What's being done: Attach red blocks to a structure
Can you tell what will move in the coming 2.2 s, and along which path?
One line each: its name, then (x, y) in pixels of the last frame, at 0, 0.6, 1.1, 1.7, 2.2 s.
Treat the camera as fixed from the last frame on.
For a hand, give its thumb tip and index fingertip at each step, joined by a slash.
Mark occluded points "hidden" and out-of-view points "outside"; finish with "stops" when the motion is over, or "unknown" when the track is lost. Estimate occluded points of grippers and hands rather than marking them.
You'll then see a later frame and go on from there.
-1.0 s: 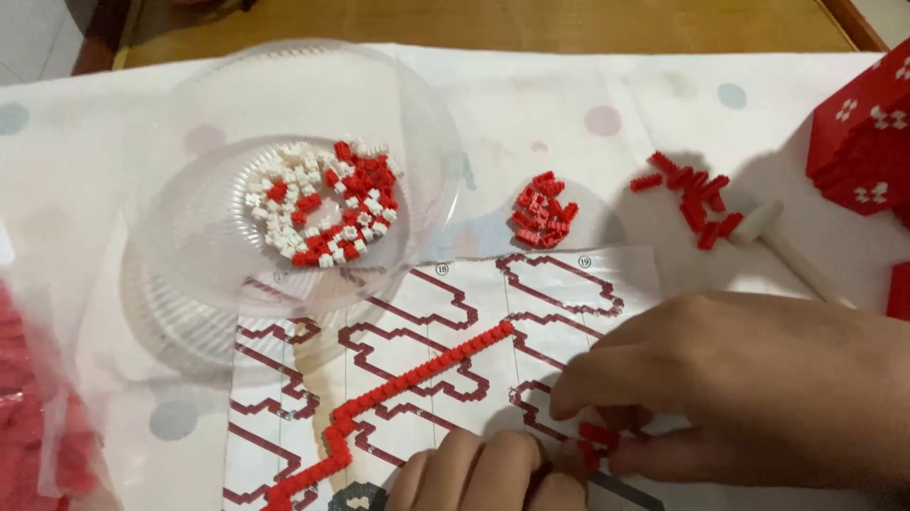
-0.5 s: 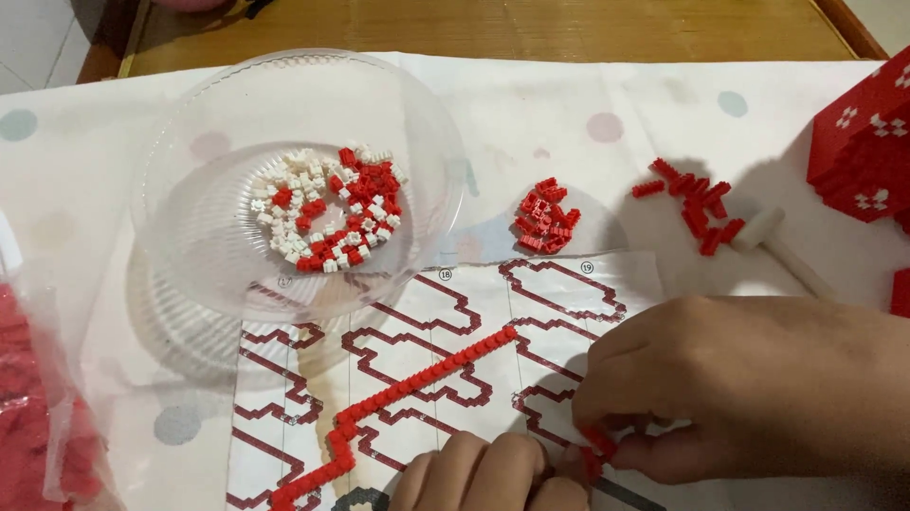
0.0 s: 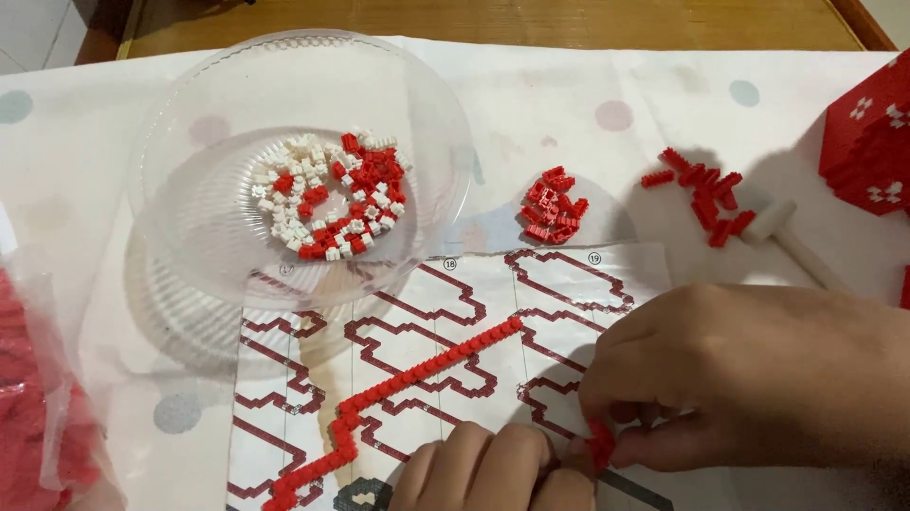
left hand: (555, 465)/(558, 509) (549, 470)/outside (553, 466)/outside (545, 469)/outside (528, 477)/outside
right hand: (601, 454)/(620, 432) (598, 450)/(628, 426) (607, 453)/(642, 430) (608, 452)/(635, 430) (622, 447)/(621, 435)

